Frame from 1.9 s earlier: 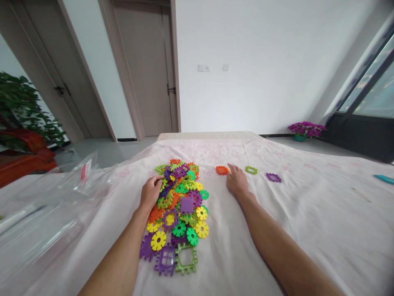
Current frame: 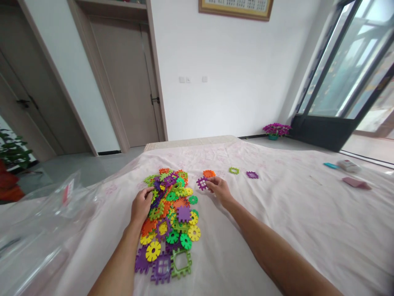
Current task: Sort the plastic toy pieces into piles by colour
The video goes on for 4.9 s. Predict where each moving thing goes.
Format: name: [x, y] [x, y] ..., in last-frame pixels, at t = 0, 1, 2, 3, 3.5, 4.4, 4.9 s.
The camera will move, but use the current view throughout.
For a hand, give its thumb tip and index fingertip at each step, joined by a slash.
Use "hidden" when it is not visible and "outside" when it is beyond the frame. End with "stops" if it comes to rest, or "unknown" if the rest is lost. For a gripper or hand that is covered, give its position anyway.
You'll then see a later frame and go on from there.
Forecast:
purple window toy piece: [203, 183] [249, 173] stops
green snowflake disc: [193, 200] [193, 200] [209, 186] [231, 184] stops
yellow snowflake disc: [188, 192] [188, 192] [188, 192] [188, 192] [193, 189] [203, 190] [208, 191]
right hand: [207, 182]/[208, 183] [250, 171]/[250, 172] [210, 183]/[210, 183] [192, 193]/[190, 188] [198, 188]/[197, 189] [196, 205]/[196, 201] [192, 214]/[194, 210]

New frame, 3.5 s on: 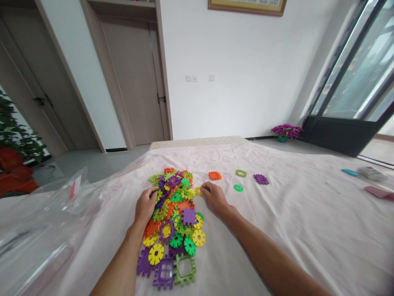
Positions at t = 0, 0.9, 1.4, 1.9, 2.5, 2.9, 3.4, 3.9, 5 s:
yellow snowflake disc: [198, 191] [207, 192] [214, 193] stops
yellow snowflake disc: [198, 221] [198, 221] [198, 217] [213, 190] stops
right hand: [204, 190]/[202, 191] [201, 208]/[201, 204] [197, 218]/[199, 213] [215, 186]/[215, 188] [217, 189]/[218, 189] [208, 190]/[208, 192] [195, 196]/[192, 190] [201, 187]/[199, 188] [193, 197]/[196, 190]

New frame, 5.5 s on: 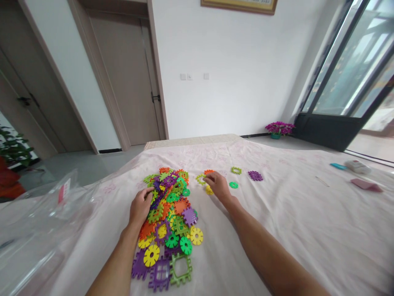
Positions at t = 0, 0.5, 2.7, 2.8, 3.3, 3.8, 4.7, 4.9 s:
lime green square frame piece: [201, 178] [233, 169] stops
solid orange square piece: [182, 206] [182, 206] [182, 206] [182, 206] [182, 206] [185, 203] [209, 172] [209, 172]
right hand: [206, 179]/[206, 180] [234, 174]/[234, 173] unknown

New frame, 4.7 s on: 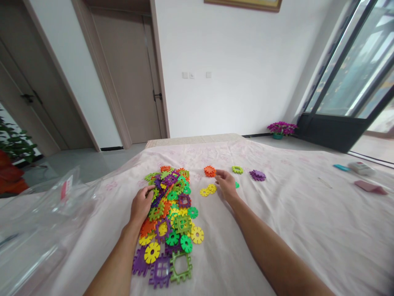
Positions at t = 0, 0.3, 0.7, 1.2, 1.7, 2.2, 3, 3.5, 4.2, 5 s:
dark purple square frame piece: [185, 201] [185, 201] [186, 200] [208, 171] [255, 167] [262, 176] stops
yellow snowflake disc: [183, 211] [183, 211] [183, 211] [183, 211] [183, 211] [183, 211] [183, 211] [184, 207] [207, 186] [208, 187]
right hand: [215, 176]/[215, 172] [197, 189]/[196, 186] [186, 204]/[187, 197] [211, 174]/[211, 177] [250, 170]/[251, 171] [235, 171]/[237, 168] [187, 212]/[186, 208] [186, 211]/[187, 204] [210, 184]/[210, 182] [193, 211]/[189, 205]

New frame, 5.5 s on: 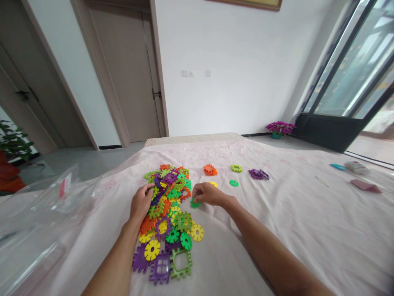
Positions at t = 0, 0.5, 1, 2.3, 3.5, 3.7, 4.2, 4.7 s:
green snowflake disc: [195, 203] [232, 177] [234, 184] stops
lime green window piece: [183, 221] [183, 221] [183, 221] [183, 209] [180, 204] stops
yellow snowflake disc: hidden hidden hidden [187, 222] [187, 222] [187, 222] [188, 220] [190, 200]
right hand: [196, 201]/[195, 199] [233, 175]/[233, 175] [225, 179]/[224, 178] [190, 221]/[193, 213] [214, 184]/[212, 181] [205, 189]/[203, 188] [190, 230]/[187, 215] [191, 206]/[191, 203]

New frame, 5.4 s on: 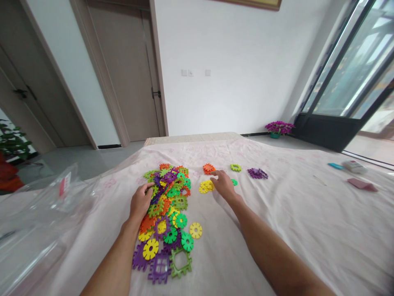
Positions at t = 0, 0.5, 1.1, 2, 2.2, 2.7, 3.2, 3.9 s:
yellow snowflake disc: [196, 230] [196, 230] [197, 231] [228, 176] [231, 179] stops
right hand: [213, 179]/[211, 175] [195, 204]/[192, 201] [198, 236]/[195, 225] [231, 175]/[229, 174] [235, 178]/[233, 177] [221, 175]/[217, 174] [186, 204]/[183, 194] [188, 200]/[186, 195]

